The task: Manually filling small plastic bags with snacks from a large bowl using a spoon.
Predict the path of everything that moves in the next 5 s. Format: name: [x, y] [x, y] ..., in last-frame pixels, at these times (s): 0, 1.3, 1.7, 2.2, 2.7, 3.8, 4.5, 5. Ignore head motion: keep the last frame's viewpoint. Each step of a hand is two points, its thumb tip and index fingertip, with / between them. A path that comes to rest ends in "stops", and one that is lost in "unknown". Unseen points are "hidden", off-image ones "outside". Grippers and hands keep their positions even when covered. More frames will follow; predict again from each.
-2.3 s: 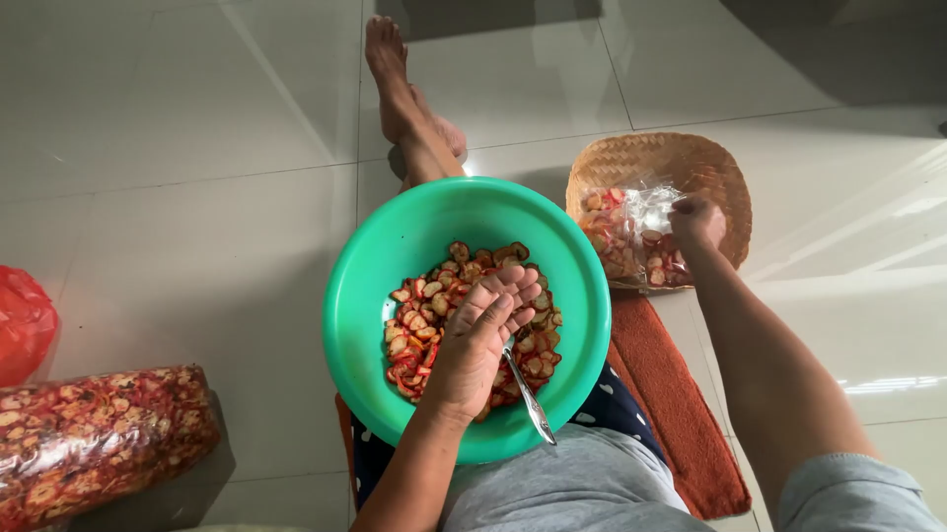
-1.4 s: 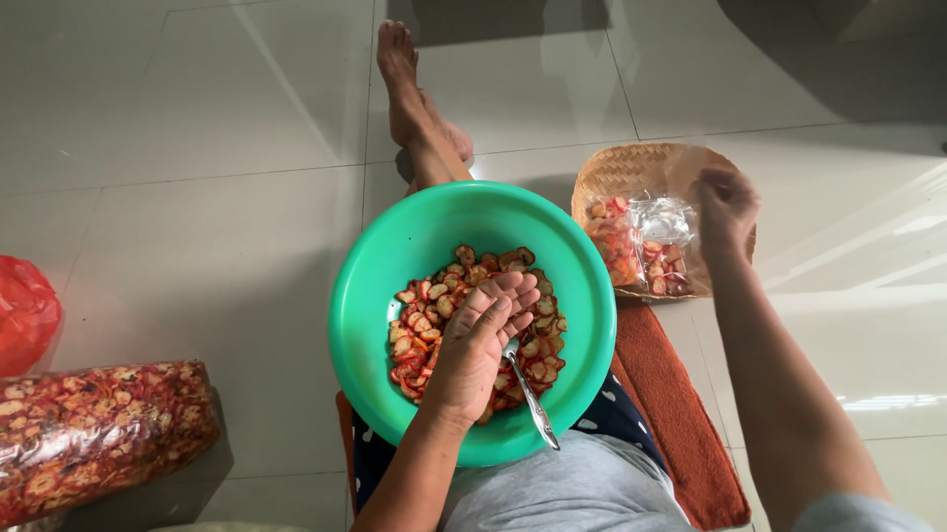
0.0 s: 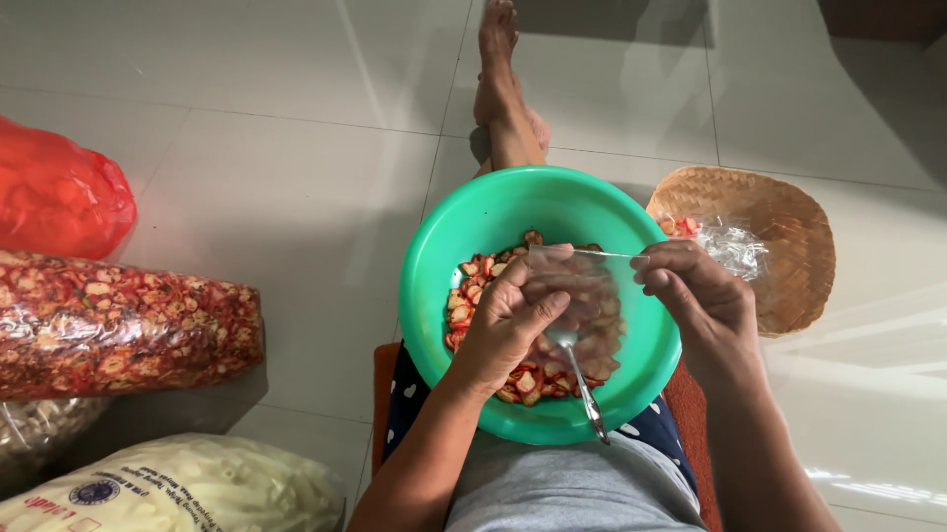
small clear plastic bag: [580, 303] [599, 276] [578, 260] [584, 260] [598, 273] [594, 316] [609, 320] [593, 324]
left hand: [570, 293]/[572, 248] [585, 299]/[514, 224] [598, 306]/[576, 244] [599, 303]/[608, 269] [601, 312]/[608, 274] [597, 309]/[607, 292] [587, 321]/[589, 304] [593, 323]/[601, 316]
right hand: [651, 273]/[639, 269] [661, 275]/[662, 272] [630, 281]/[639, 268] [632, 293]/[625, 287] [628, 285]/[654, 256] [630, 284]/[626, 286] [643, 336]/[668, 253] [616, 288]/[613, 294]

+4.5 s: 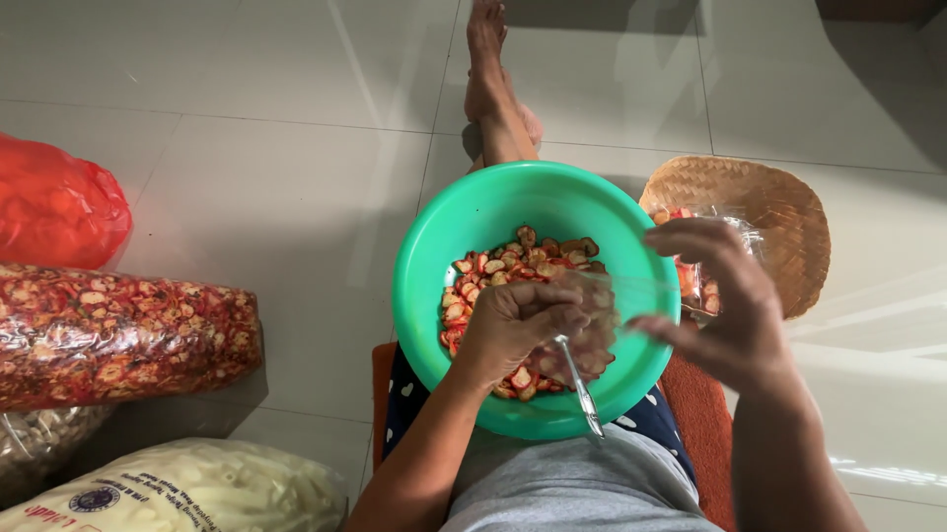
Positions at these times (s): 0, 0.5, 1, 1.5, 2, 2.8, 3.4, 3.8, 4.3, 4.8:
small clear plastic bag: [599, 313] [583, 319] [568, 292] [529, 278] [475, 243] [514, 270] [474, 273] [441, 267] stops
metal spoon: [579, 380] [579, 380] [579, 380] [579, 380] [579, 380] [579, 380] [579, 380] [552, 333] [578, 246] [557, 277]
left hand: [577, 316]/[580, 298] [583, 317]/[590, 310] [525, 273]/[536, 276] [501, 244]/[516, 203] [514, 241]/[529, 229] [494, 262]/[478, 205] [405, 242]/[427, 245] [352, 248]/[393, 243] [361, 249]/[398, 243] [368, 249]/[405, 238]
right hand: [631, 329]/[654, 245] [604, 282]/[603, 287] [646, 262]/[633, 264] [580, 260]/[567, 251] [551, 337]/[551, 307] [526, 397]/[500, 296] [554, 342]/[561, 301] [592, 374]/[576, 350] [646, 250]/[624, 243] [602, 268]/[577, 267]

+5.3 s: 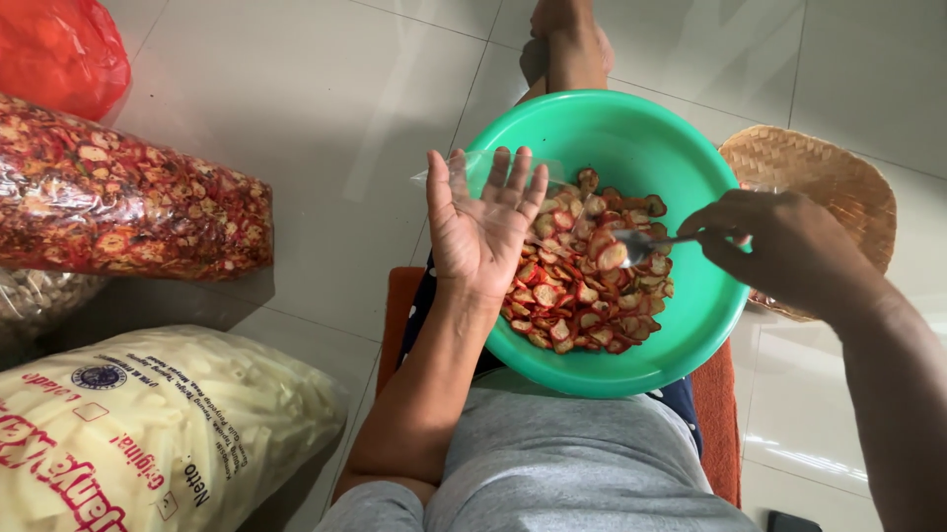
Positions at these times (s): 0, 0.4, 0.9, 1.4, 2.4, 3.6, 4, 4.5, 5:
small clear plastic bag: [511, 198] [509, 200] [514, 203] [516, 206] [514, 198] [580, 206] [609, 198] [606, 211] [598, 208]
metal spoon: [669, 241] [619, 255] [611, 249] [609, 259] [674, 215] [758, 121] [717, 168] [705, 171] [701, 170]
left hand: [432, 158]/[460, 160] [435, 158]/[461, 159] [439, 159]/[464, 159] [442, 159]/[467, 160] [449, 176]/[460, 154] [542, 185]/[555, 154] [562, 203]/[570, 157] [559, 175]/[593, 148] [540, 176]/[572, 150]
right hand: [707, 239]/[680, 234] [646, 255]/[636, 247] [648, 234]/[633, 241] [640, 242]/[628, 251] [713, 212]/[691, 201] [829, 103]/[804, 119] [798, 169]/[763, 155] [767, 176]/[735, 163] [762, 176]/[735, 173]

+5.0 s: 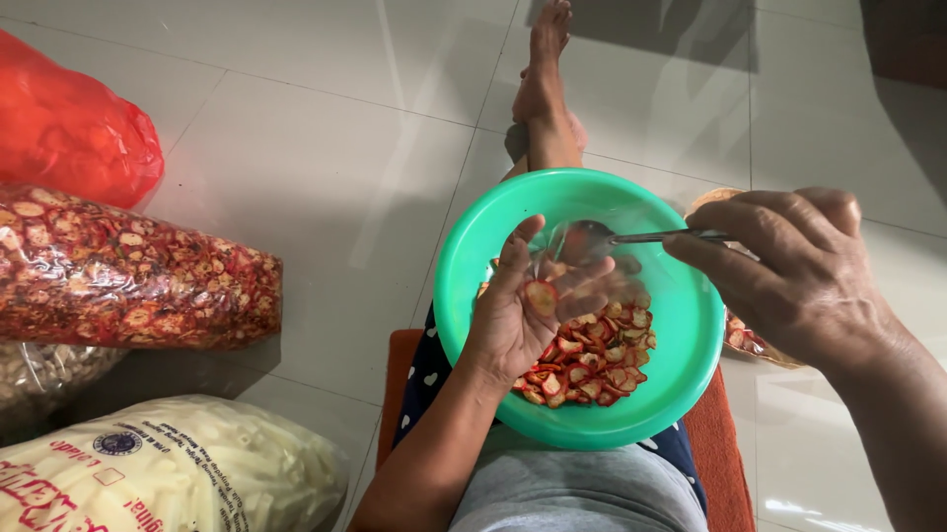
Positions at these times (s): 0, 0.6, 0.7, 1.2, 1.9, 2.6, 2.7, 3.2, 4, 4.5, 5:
small clear plastic bag: [570, 269] [539, 248] [533, 245] [535, 246] [526, 243] [523, 246] [530, 249] [554, 263] [519, 239] [518, 244] [524, 246]
metal spoon: [633, 238] [732, 195] [701, 247] [609, 260] [633, 264] [687, 257] [729, 245] [632, 237] [613, 284] [597, 304] [693, 272]
left hand: [517, 244]/[544, 222] [456, 241]/[477, 219] [446, 238]/[465, 218] [450, 239]/[469, 218] [443, 237]/[456, 213] [445, 238]/[465, 218] [457, 239]/[475, 219] [485, 245]/[507, 227] [436, 237]/[452, 214] [439, 239]/[450, 212] [450, 241]/[467, 217]
right hand: [693, 239]/[670, 237] [848, 209]/[827, 206] [754, 243]/[741, 252] [644, 247]/[645, 262] [642, 269]/[640, 257] [728, 257]/[711, 251] [767, 248]/[750, 239] [670, 235]/[665, 242] [649, 272]/[644, 285] [616, 303]/[610, 291] [734, 268]/[727, 259]

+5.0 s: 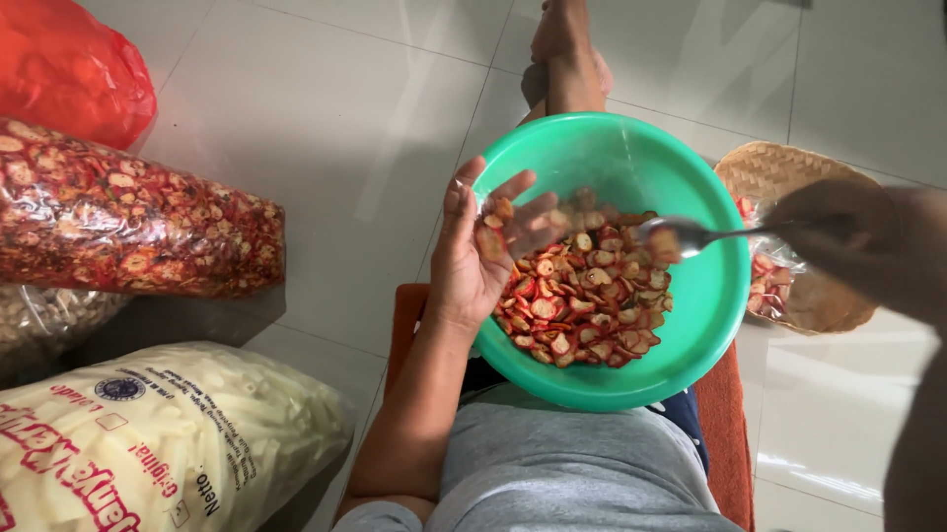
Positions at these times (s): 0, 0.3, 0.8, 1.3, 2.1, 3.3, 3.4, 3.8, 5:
small clear plastic bag: [545, 199] [570, 218] [567, 220] [540, 198] [542, 196] [545, 200] [547, 200] [545, 198] [563, 225]
metal spoon: [728, 233] [805, 183] [685, 177] [707, 222] [615, 318] [612, 295] [610, 301] [619, 312] [697, 167]
left hand: [463, 191]/[483, 164] [498, 200]/[523, 179] [494, 200]/[522, 176] [456, 189]/[471, 163] [457, 190]/[475, 164] [467, 194]/[487, 168] [468, 192]/[487, 167] [467, 193]/[487, 167] [495, 204]/[520, 175]
right hand: [777, 232]/[769, 221] [869, 188]/[848, 182] [741, 166]/[730, 181] [761, 231]/[750, 240] [651, 310]/[641, 308] [645, 289]/[638, 287] [639, 291]/[633, 294] [651, 308]/[633, 304] [768, 167]/[748, 163]

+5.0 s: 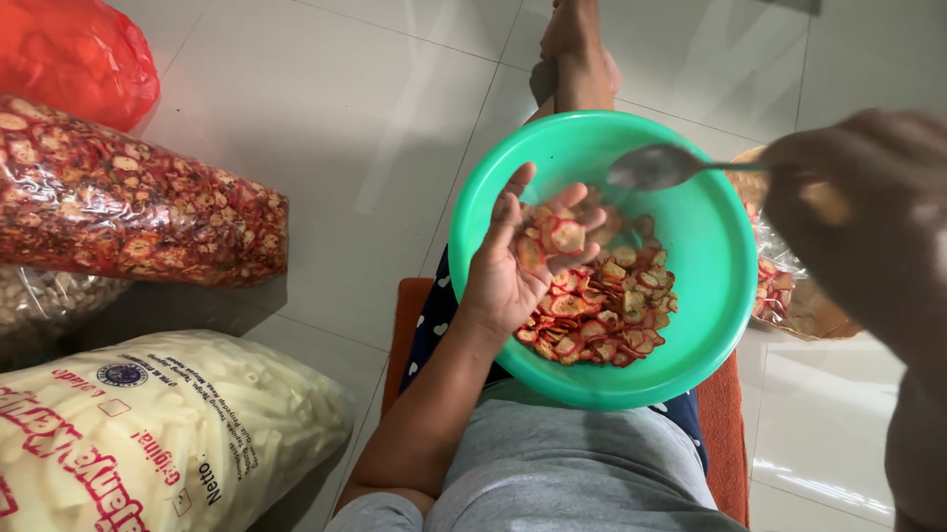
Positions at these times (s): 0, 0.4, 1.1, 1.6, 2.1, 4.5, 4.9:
small clear plastic bag: [574, 222] [553, 192] [566, 201] [567, 200] [577, 206] [539, 169] [568, 183]
metal spoon: [713, 166] [656, 272] [625, 290] [611, 304] [796, 252] [721, 222] [664, 259]
left hand: [506, 198]/[532, 169] [463, 180]/[484, 148] [479, 187]/[504, 153] [481, 189]/[506, 156] [491, 193]/[516, 159] [466, 186]/[484, 153] [492, 190]/[511, 157]
right hand: [786, 167]/[766, 163] [705, 271]/[697, 262] [656, 290]/[648, 282] [642, 299]/[632, 297] [868, 248]/[851, 238] [795, 218]/[782, 219] [701, 259]/[694, 256]

